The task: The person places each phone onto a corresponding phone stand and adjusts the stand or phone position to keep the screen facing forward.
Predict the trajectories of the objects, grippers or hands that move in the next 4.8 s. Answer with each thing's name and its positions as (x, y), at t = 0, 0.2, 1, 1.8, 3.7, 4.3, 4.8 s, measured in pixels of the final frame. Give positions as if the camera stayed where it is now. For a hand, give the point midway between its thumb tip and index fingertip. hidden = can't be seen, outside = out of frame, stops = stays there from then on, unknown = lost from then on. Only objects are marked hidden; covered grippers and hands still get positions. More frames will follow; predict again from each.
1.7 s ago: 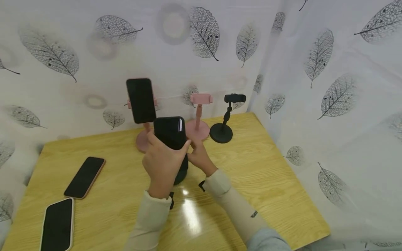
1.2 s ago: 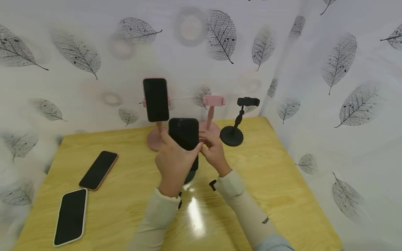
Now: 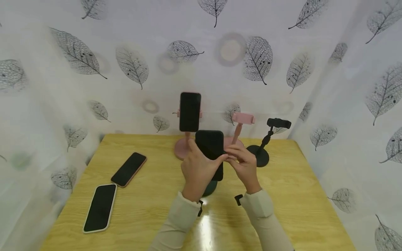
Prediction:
black phone: (211, 150) (209, 150) (207, 157) (211, 159) (148, 143) (142, 127) (149, 119)
dark green phone stand: (210, 185) (210, 185) (201, 184) (201, 184) (160, 170) (157, 157) (159, 149)
pink phone stand: (236, 136) (236, 136) (236, 136) (236, 136) (235, 138) (233, 146) (228, 163)
left hand: (212, 149) (211, 149) (199, 143) (194, 146) (151, 157) (149, 146) (152, 133)
right hand: (225, 155) (224, 155) (224, 157) (224, 156) (239, 132) (233, 141) (228, 157)

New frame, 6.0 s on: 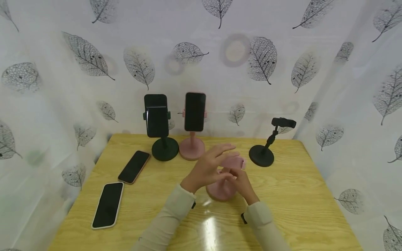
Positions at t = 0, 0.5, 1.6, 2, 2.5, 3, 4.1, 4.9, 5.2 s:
pink phone stand: (224, 183) (215, 188) (213, 188) (213, 187) stops
white-cased phone: (108, 205) (108, 205) (108, 205) (108, 205) (108, 205) (108, 205) (108, 205) (112, 196) (112, 196)
left hand: (235, 165) (230, 172) (224, 171) (224, 166) (221, 166) (221, 166) (133, 170) (109, 199) (110, 201)
right hand: (223, 173) (215, 179) (210, 179) stops

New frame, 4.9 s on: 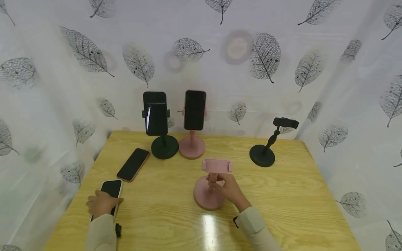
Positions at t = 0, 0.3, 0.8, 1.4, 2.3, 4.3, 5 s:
white-cased phone: (109, 195) (109, 195) (117, 193) (138, 173) (146, 177) (216, 157) (216, 156)
left hand: (108, 197) (109, 199) (114, 193) (137, 171) (148, 172) (215, 150) (216, 149)

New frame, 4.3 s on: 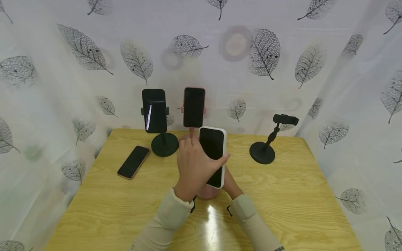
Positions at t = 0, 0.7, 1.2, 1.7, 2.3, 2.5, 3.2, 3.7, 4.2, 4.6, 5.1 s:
left hand: (213, 147) (214, 147) (215, 147) (215, 147) (216, 147) (216, 148) (213, 148) (205, 152) (206, 153) (203, 153) (199, 167)

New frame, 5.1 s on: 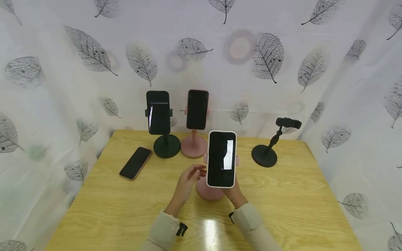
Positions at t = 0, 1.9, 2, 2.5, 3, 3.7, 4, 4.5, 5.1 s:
pink-cased phone: (136, 163) (139, 159) (139, 159) (140, 163) (150, 178) (156, 178) (158, 178) (166, 179) (169, 177)
black phone stand: (272, 144) (272, 144) (272, 144) (272, 144) (272, 144) (267, 148) (260, 157) (229, 171) (221, 175)
left hand: (202, 168) (142, 160) (140, 161) (138, 166) (149, 180) (154, 182) (156, 183) (163, 181) (167, 179)

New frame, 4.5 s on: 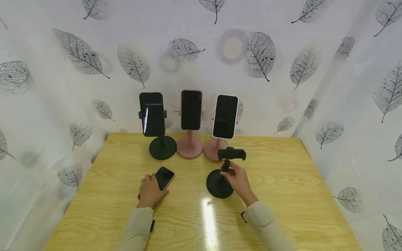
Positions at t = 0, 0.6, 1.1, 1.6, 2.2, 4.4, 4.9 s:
pink-cased phone: (161, 181) (165, 179) (172, 175) (169, 177) (169, 176) (222, 156) (218, 155)
black phone stand: (224, 171) (216, 175) (211, 175) (211, 175) (210, 175) hidden hidden
left hand: (159, 183) (163, 180) (172, 174) (170, 174) (171, 174) (224, 155) (220, 153)
right hand: (221, 168) (211, 168) (206, 170) (210, 164) (209, 159) unknown

